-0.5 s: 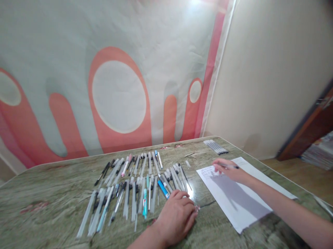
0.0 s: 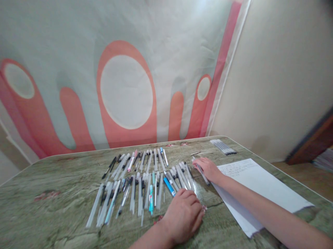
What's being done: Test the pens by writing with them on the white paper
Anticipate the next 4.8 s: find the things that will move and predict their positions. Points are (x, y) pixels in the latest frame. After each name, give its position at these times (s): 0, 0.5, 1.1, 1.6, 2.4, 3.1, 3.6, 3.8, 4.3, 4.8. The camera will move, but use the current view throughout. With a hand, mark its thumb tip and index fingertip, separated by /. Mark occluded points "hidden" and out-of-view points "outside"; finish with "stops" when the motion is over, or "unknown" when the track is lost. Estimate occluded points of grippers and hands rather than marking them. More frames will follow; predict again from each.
translucent gel pen with black end: (202, 174) (202, 176) (202, 177) (208, 171) (206, 187) (208, 204) stops
left hand: (205, 214)/(204, 214) (205, 213)/(204, 213) (202, 208)/(205, 208) (188, 187)/(191, 180) (179, 176)/(180, 178) (183, 182)/(185, 180) stops
right hand: (197, 167)/(194, 167) (196, 167)/(193, 167) (196, 168)/(194, 169) (194, 175)/(192, 168) (194, 179)/(186, 172) (194, 195)/(189, 190) stops

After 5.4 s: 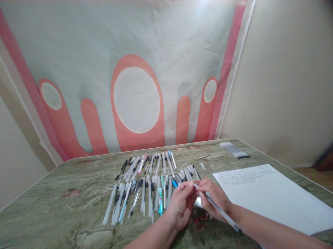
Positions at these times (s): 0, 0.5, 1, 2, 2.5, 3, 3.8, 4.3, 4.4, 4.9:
translucent gel pen with black end: (217, 208) (206, 165) (201, 184) (207, 197) (194, 190) (186, 183) (185, 177) (223, 145) (226, 146) (225, 148)
clear pen cap: (203, 166) (203, 164) (190, 173) (186, 179) (177, 173) (176, 172) (167, 170) (215, 139) (219, 142) hidden
left hand: (192, 185)/(194, 186) (181, 178)/(188, 177) (189, 181)/(189, 174) (183, 177)/(185, 172) (183, 178)/(176, 165) (187, 179)/(178, 166) (177, 172)/(162, 163) (192, 194)/(196, 181) (192, 195)/(197, 182) (191, 196)/(198, 186)
right hand: (202, 196)/(197, 193) (202, 166)/(200, 161) (195, 182)/(190, 176) (197, 192)/(196, 190) (197, 197)/(193, 194) (198, 197)/(192, 195) (193, 183)/(191, 182) (230, 149)/(231, 151) (232, 150)/(234, 152) (230, 153)/(232, 153)

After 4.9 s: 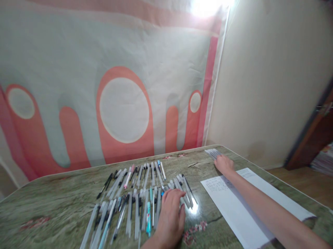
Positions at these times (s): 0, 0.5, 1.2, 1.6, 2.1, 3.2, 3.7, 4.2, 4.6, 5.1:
black ink refill: (189, 188) (187, 182) (192, 180) (195, 180) (189, 172) (180, 182) (180, 183) hidden hidden hidden
translucent pen barrel: hidden hidden hidden hidden hidden (158, 175) (162, 177) (179, 187) (182, 188) (183, 190)
left hand: (181, 208)/(187, 196) (181, 208)/(188, 199) (183, 211)/(191, 204) (183, 211)/(191, 203) (186, 209)/(190, 202) (148, 174)/(149, 174) (152, 176)/(152, 176) (170, 187)/(170, 189) (172, 190)/(176, 191) (171, 190)/(175, 190)
right hand: (217, 159)/(218, 160) (189, 187)/(190, 184) (195, 184)/(194, 180) (200, 184)/(197, 183) (190, 177)/(188, 176) (189, 186)/(187, 187) (190, 186)/(189, 189) (192, 183)/(190, 183) (199, 170)/(191, 173) (192, 182)/(182, 173)

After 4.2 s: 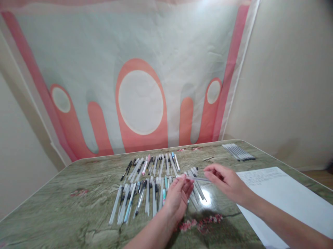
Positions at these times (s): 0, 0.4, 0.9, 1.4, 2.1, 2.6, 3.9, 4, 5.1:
translucent pen barrel: (194, 178) (197, 180) (197, 182) (199, 183) (188, 177) stops
right hand: (208, 175)/(206, 176) (216, 164)/(206, 166) (206, 175)/(196, 165) (204, 179)/(196, 169) (206, 174)/(204, 172) (204, 178)/(202, 176) (204, 179)/(204, 182) (205, 178)/(206, 185) (205, 178)/(203, 178)

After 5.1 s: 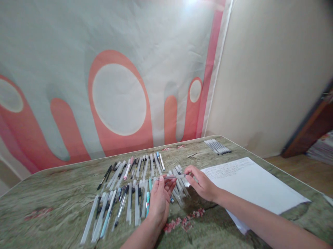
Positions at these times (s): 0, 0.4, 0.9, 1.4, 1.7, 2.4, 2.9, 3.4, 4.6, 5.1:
translucent pen barrel: (171, 177) (172, 177) (171, 179) (173, 177) (190, 182) (250, 163) (238, 161) stops
white sheet of paper: (250, 189) (250, 189) (250, 189) (250, 189) (250, 189) (250, 189) (232, 187) stops
left hand: (164, 177)/(165, 178) (164, 177)/(166, 178) (164, 177)/(166, 178) (165, 178)/(166, 178) (176, 183)/(181, 184) (233, 240)/(231, 210) (226, 228)/(215, 204) (219, 221)/(215, 202) stops
right hand: (188, 177)/(185, 177) (188, 176)/(187, 182) (188, 177)/(186, 182) (187, 181)/(190, 185) (188, 185)/(179, 183) (240, 163)/(239, 165) (225, 164)/(227, 166) (226, 165)/(229, 168) stops

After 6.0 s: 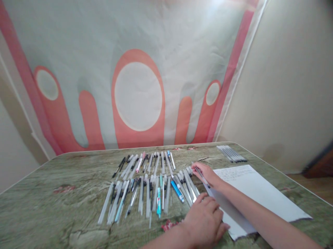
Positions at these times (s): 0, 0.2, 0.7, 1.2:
translucent pen barrel: (202, 176) (202, 178) (201, 180) (212, 175)
left hand: (231, 230)/(224, 220) (230, 229)/(223, 220) (230, 222)/(233, 215) (193, 174)/(193, 176)
right hand: (195, 172)/(192, 171) (195, 173)/(192, 171) (198, 174)/(193, 172) (199, 170)/(198, 165)

